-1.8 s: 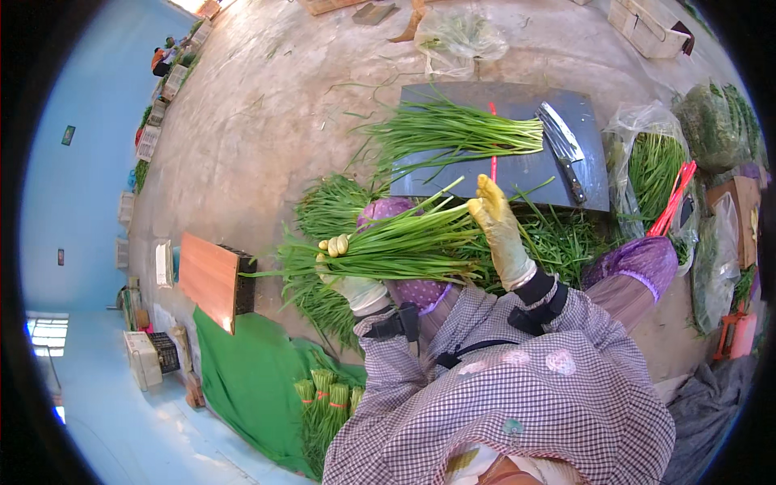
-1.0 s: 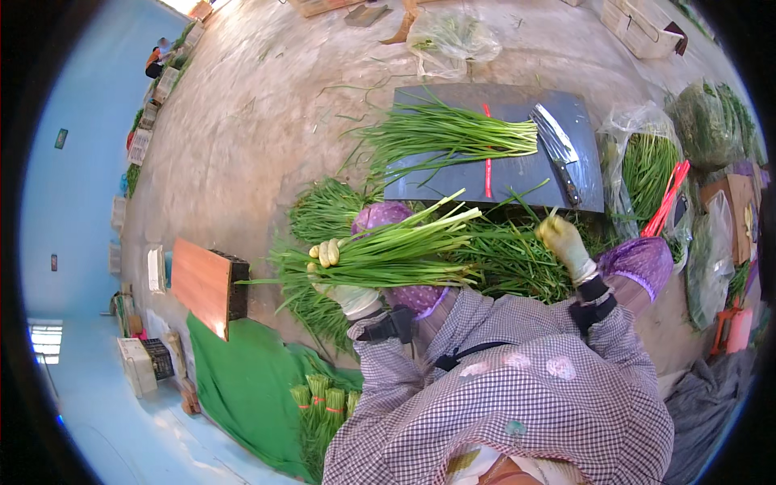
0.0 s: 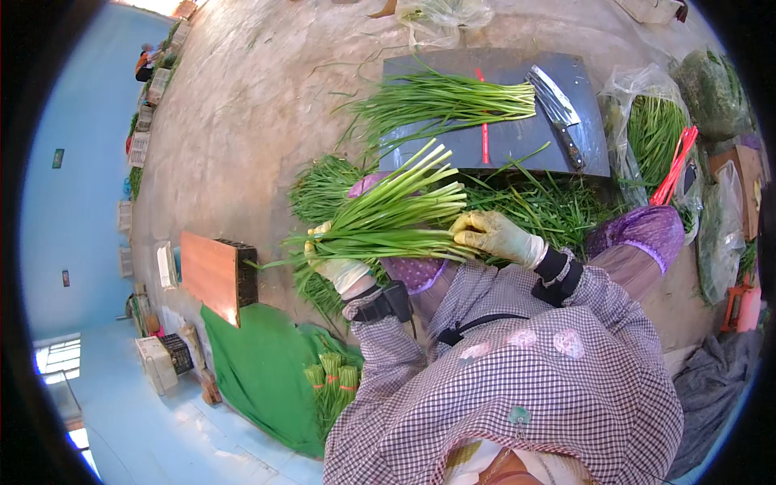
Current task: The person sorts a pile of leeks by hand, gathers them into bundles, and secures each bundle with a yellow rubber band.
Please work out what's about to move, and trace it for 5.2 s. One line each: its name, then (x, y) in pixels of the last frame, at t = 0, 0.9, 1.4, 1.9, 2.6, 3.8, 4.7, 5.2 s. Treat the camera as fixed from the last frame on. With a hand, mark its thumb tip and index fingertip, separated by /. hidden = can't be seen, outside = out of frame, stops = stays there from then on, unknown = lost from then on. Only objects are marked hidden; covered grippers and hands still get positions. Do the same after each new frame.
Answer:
right hand: (460, 240)/(454, 235) (492, 221)/(485, 220) (452, 217)/(436, 206) (495, 215)/(487, 218) (455, 227)/(453, 230) (514, 214)/(515, 206) (477, 207)/(477, 202) (500, 211)/(508, 204)

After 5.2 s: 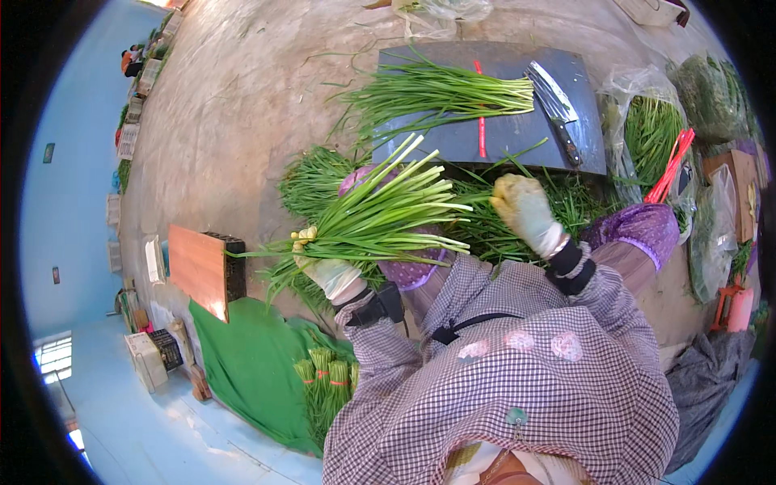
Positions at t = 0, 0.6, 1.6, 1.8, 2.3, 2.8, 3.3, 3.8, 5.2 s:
left hand: (296, 244)/(296, 235) (302, 242)/(304, 237) (308, 240)/(309, 235) (317, 235)/(313, 232) (300, 242)/(303, 236) (298, 242)/(301, 237) (299, 240)/(304, 237) (299, 242)/(303, 236) (294, 230)/(300, 230)
right hand: (495, 206)/(503, 199) (455, 227)/(446, 220) (512, 230)/(520, 215) (450, 205)/(446, 200) (434, 194)/(437, 176) (441, 188)/(448, 182) (446, 200)/(453, 189) (429, 278)/(426, 267) (422, 231)/(425, 221)

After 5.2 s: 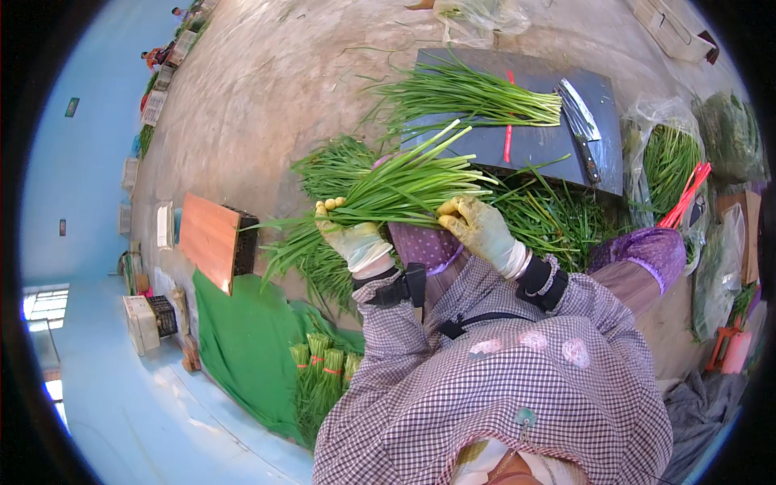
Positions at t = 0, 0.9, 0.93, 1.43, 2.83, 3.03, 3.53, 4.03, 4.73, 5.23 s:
right hand: (443, 223)/(446, 215) (481, 230)/(480, 220) (474, 240)/(474, 228) (437, 224)/(438, 221) (474, 233)/(477, 224) (462, 251)/(465, 233) (442, 231)/(449, 212) (474, 224)/(478, 220) (438, 216)/(440, 216) (514, 237)/(522, 229)

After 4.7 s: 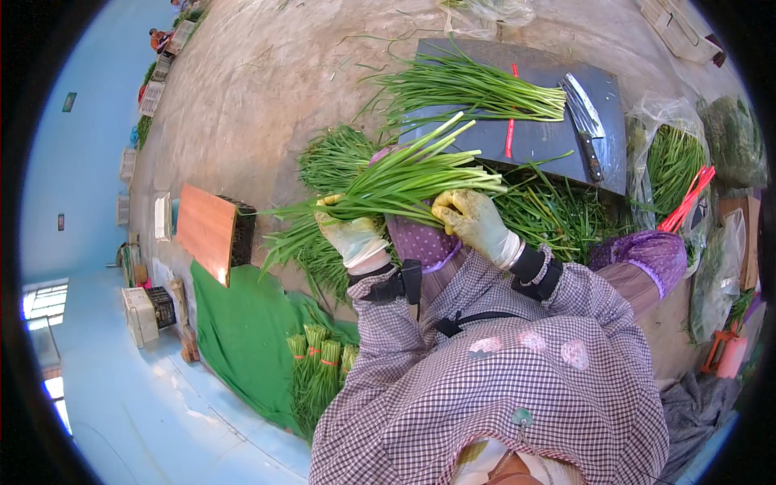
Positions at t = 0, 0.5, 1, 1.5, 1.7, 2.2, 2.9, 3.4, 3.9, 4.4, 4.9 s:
handful of green leeks: (386, 188) (388, 188) (389, 187) (395, 185) (391, 186) (325, 182) (450, 177) (406, 190) (377, 209) (382, 204) (385, 197)
left hand: (319, 204)/(323, 197) (319, 207)/(323, 200) (319, 203)/(325, 201) (323, 204)/(325, 199) (317, 206)/(322, 201) (259, 204)/(257, 206) (386, 125)/(419, 101) (336, 163)/(344, 143) (312, 197)/(314, 181) (319, 197)/(318, 187) (314, 201)/(316, 204)
right hand: (437, 212)/(438, 211) (514, 234)/(522, 226) (459, 221)/(466, 212) (508, 216)/(511, 209) (540, 231)/(545, 227) (577, 202)/(572, 200) (505, 175)/(500, 165) (532, 211)/(527, 207) (546, 260)/(548, 254) (477, 224)/(466, 206) (475, 228)/(472, 222)

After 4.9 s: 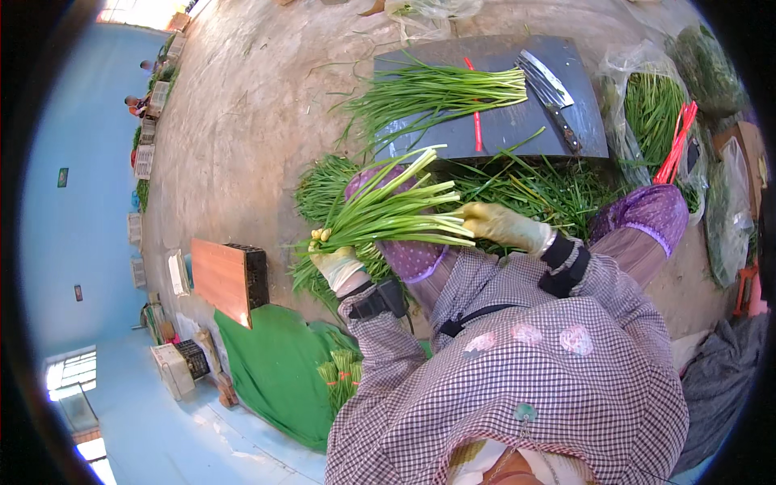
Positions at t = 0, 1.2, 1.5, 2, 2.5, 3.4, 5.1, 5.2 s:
handful of green leeks: (373, 217) (374, 214) (355, 217) (408, 153) (438, 152) (526, 80) (503, 123) (503, 123)
left hand: (309, 235)/(311, 237) (306, 243)/(305, 235) (282, 218)/(282, 202) (342, 118)/(363, 95) (385, 123)/(398, 107) (559, 158)/(574, 157) (519, 181)/(532, 172) (523, 180)/(535, 174)
right hand: (460, 229)/(457, 223) (506, 201)/(509, 181) (517, 175)/(517, 184) (470, 136)/(430, 168) (529, 226)/(529, 220) (565, 160)/(574, 144) (580, 163)/(556, 175) (570, 161)/(551, 166)

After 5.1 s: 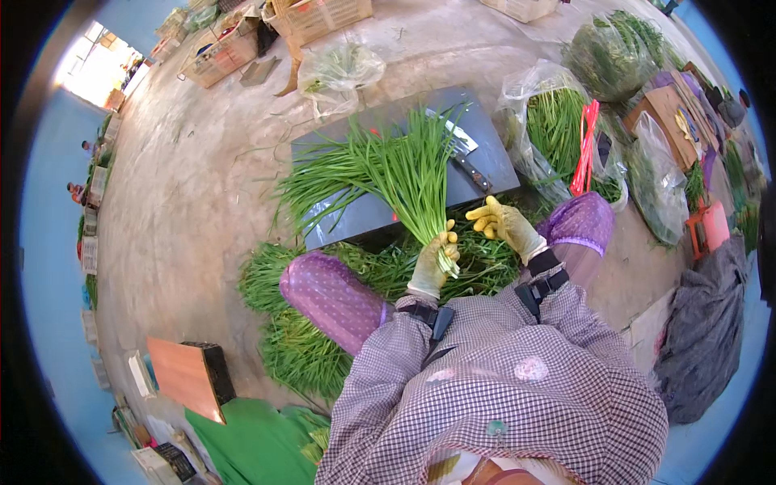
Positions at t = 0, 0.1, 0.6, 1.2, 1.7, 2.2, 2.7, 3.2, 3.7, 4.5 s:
handful of green leeks: (415, 184) (415, 184) (469, 169) (459, 103) (350, 179) (340, 190) (321, 203) (339, 181) (341, 182) (318, 193)
left hand: (440, 234)/(451, 222) (444, 232)/(454, 223) (467, 244)/(455, 227) (458, 162)/(448, 141) (367, 168)/(364, 149) (353, 183)/(350, 159) (341, 195)/(338, 172) (296, 191)/(302, 177) (398, 168)/(385, 142) (271, 339)/(275, 331)
right hand: (493, 201)/(473, 218) (483, 202)/(467, 211) (460, 177)/(452, 178) (431, 168)/(431, 138) (462, 130)/(454, 113) (421, 166)/(419, 147) (443, 183)/(452, 169) (408, 155)/(404, 152) (419, 149)/(414, 143) (350, 168)/(338, 152)

